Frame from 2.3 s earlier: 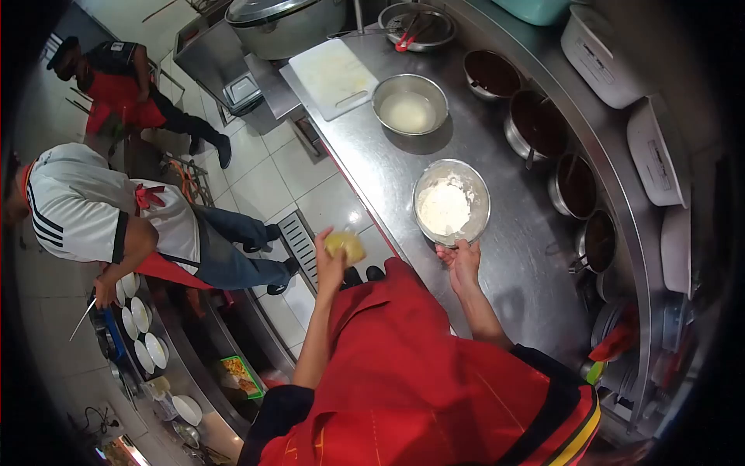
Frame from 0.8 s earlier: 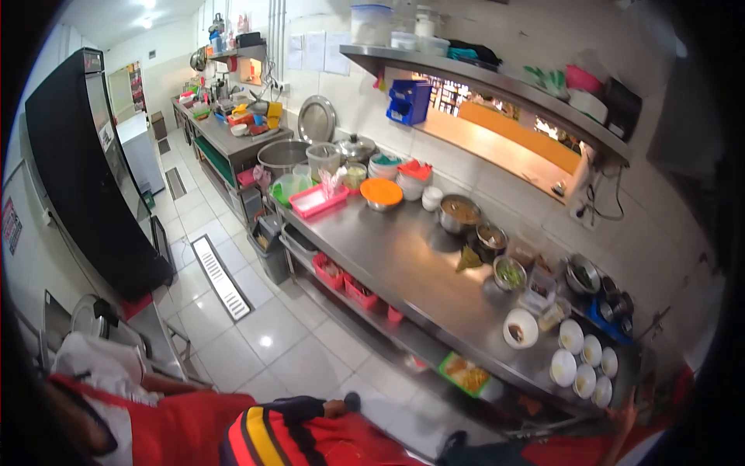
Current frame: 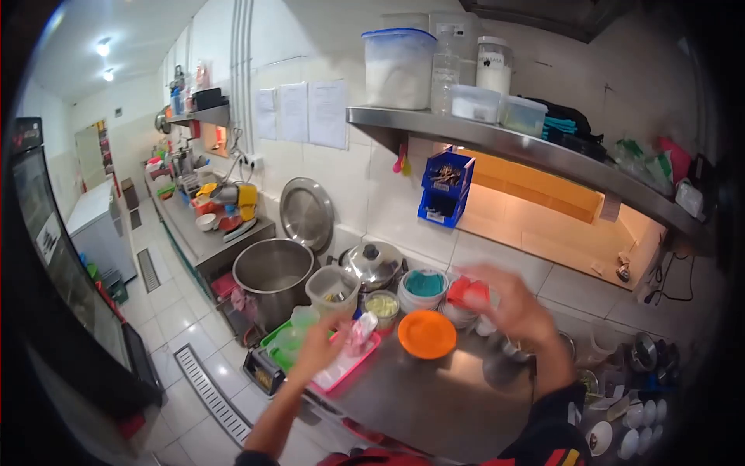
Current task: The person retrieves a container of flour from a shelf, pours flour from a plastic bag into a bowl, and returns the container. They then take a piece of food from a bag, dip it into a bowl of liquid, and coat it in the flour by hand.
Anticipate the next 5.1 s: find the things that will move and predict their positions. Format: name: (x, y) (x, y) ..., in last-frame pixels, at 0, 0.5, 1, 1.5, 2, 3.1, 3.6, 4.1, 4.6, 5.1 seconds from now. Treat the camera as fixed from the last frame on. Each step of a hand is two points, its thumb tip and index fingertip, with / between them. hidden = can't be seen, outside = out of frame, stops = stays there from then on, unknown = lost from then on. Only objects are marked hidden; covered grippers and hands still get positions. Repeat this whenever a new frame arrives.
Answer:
clear plastic water bottle: (445, 72) (445, 72) (430, 62) (585, 89) (576, 99) (590, 106) (590, 106) (590, 106) (590, 106) hidden
translucent flour container labelled Tepung Crispy: (454, 35) (454, 35) (454, 35) (454, 35) (454, 35) (453, 24) (425, 29) (410, 98) (373, 374) outside
translucent square container lid: hidden hidden hidden (441, 16) (441, 16) outside (431, 9) (398, 37) (370, 365) outside
left hand: (349, 329)/(347, 321) (401, 91)/(362, 66) (403, 95)/(366, 67) (472, 109)/(453, 88) (455, 87)/(420, 55) (364, 79)/(345, 65) (364, 79)/(353, 66) (389, 80)/(367, 63) unknown
right hand: (470, 298)/(463, 270) (436, 60)/(468, 36) (417, 42)/(450, 23) (564, 56)/(599, 48) (554, 49)/(579, 38) (456, 7)/outside outside (455, 58)/(435, 41) (351, 395)/(349, 375) outside

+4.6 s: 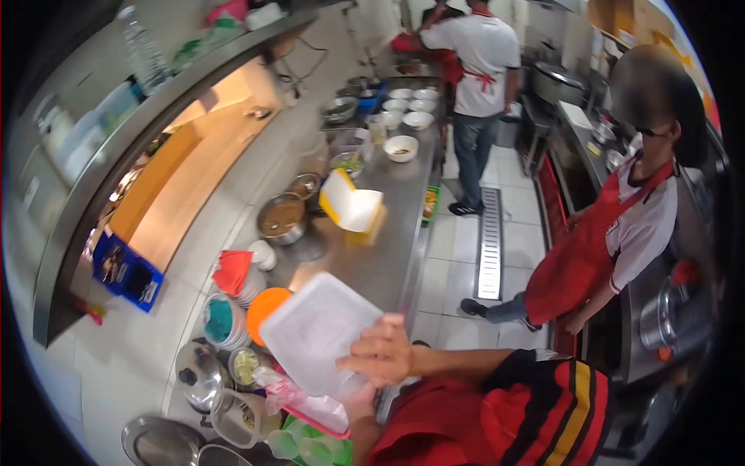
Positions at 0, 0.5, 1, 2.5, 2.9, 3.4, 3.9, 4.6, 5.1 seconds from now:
translucent flour container labelled Tepung Crispy: (329, 344) (430, 252) (478, 172) (589, 204) (600, 216) (606, 213) (612, 206) (606, 209) (606, 209)
translucent square container lid: (322, 332) (468, 194) (508, 112) (628, 218) (639, 149) (639, 149) (639, 149) hidden hidden
clear plastic bag of flour: hidden hidden hidden hidden (618, 165) (627, 153) (628, 155) (622, 136) (619, 148)
right hand: (363, 356)/(340, 361) (467, 249)/(463, 232) (512, 149)/(508, 141) (637, 237)/(635, 240) (619, 166)/(620, 167) (630, 156)/(631, 154) (628, 154)/(630, 151) (637, 135)/(637, 134) (621, 157)/(619, 158)

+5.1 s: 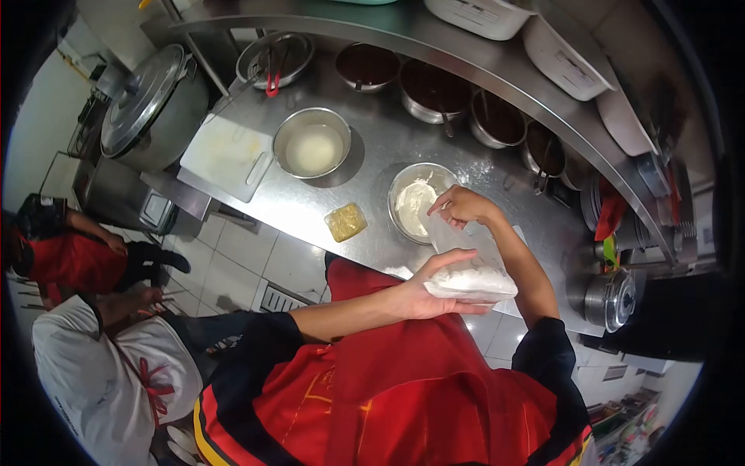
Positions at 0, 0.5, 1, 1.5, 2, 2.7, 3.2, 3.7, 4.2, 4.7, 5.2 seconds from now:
clear plastic bag of flour: (468, 271) (479, 254) (481, 240) (476, 249) (493, 252) (490, 253) (494, 277) (487, 275) (496, 251) (509, 269) (490, 277)
left hand: (471, 251)/(493, 267) (465, 224)/(494, 235) (471, 211)/(497, 217) (472, 254)/(490, 244) (489, 279)/(498, 257) (485, 290)/(489, 262) (494, 289)/(512, 285) (493, 310)/(505, 296) (487, 288)/(487, 262) (484, 280)/(487, 252) (485, 289)/(496, 277)
right hand: (443, 215)/(432, 213) (444, 208)/(435, 208) (439, 194)/(431, 199) (436, 191)/(431, 196) (439, 190)/(435, 194) (450, 181)/(446, 184) (458, 188)/(455, 189) (472, 188)/(469, 191) (522, 208)/(515, 210) (543, 276)/(539, 277) (484, 293)/(480, 285)

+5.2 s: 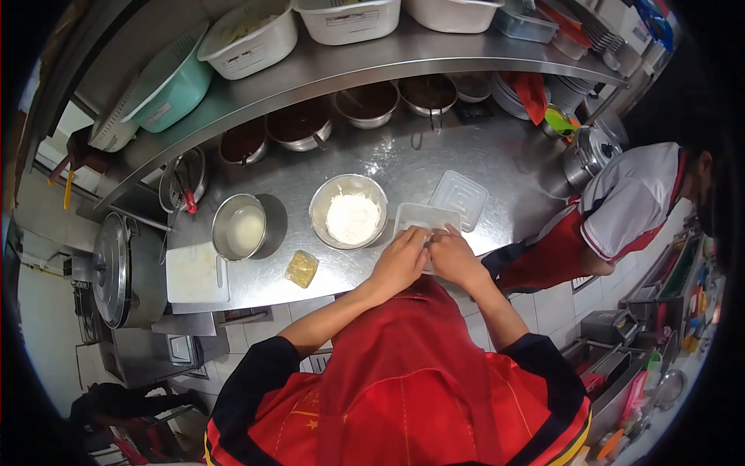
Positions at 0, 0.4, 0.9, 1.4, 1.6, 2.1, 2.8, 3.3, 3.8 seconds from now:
translucent flour container labelled Tepung Crispy: (426, 230) (426, 230) (426, 230) (405, 242) (419, 243) (470, 354) (580, 432) (636, 440) hidden
translucent square container lid: (459, 199) (456, 198) (434, 220) (427, 235) (447, 258) (508, 392) (610, 462) hidden hidden
left hand: (425, 251)/(428, 234) (438, 254)/(420, 257) (406, 280)/(386, 213) (402, 267)/(412, 214) (413, 277)/(425, 230) (477, 403)/(523, 385) (601, 458)/(617, 442) unknown
right hand: (437, 252)/(430, 248) (463, 210)/(476, 172) (450, 240)/(444, 221) (416, 279)/(425, 253) (464, 273)/(479, 254) (526, 389)/(518, 373) (590, 463)/outside unknown

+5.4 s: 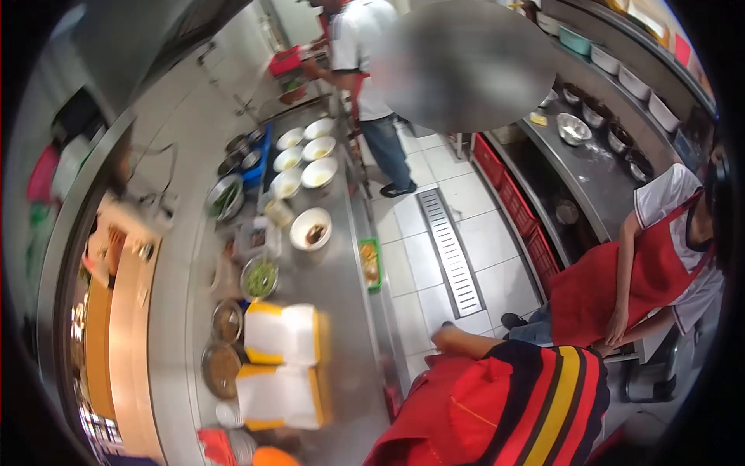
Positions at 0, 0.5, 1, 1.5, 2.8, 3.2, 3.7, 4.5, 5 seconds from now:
steel bowl of flour: (573, 128) (573, 128) (573, 128) (573, 128) (565, 125) (563, 123) (563, 110) stops
small plastic bag of yellow food: (538, 118) (538, 118) (538, 118) (541, 117) (528, 95) (527, 101) (521, 83) (529, 73) (531, 71)

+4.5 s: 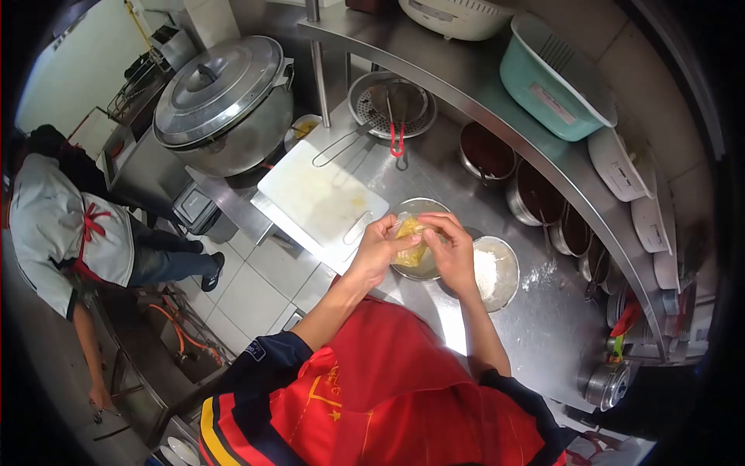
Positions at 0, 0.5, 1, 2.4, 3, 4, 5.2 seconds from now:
small plastic bag of yellow food: (410, 241) (422, 236) (415, 243) (423, 242) (428, 219) (408, 236) (396, 235)
left hand: (417, 236)/(415, 226) (398, 199)/(406, 219) (425, 210)/(415, 231) (442, 213)/(441, 212) (391, 213)/(395, 207) (409, 231)/(393, 230) (380, 229)/(388, 223)
right hand: (431, 228)/(425, 218) (461, 239)/(457, 233) (420, 232)/(423, 229) (430, 230)/(425, 237) (448, 225)/(449, 232) (425, 232)/(427, 221) (393, 229)/(399, 231)

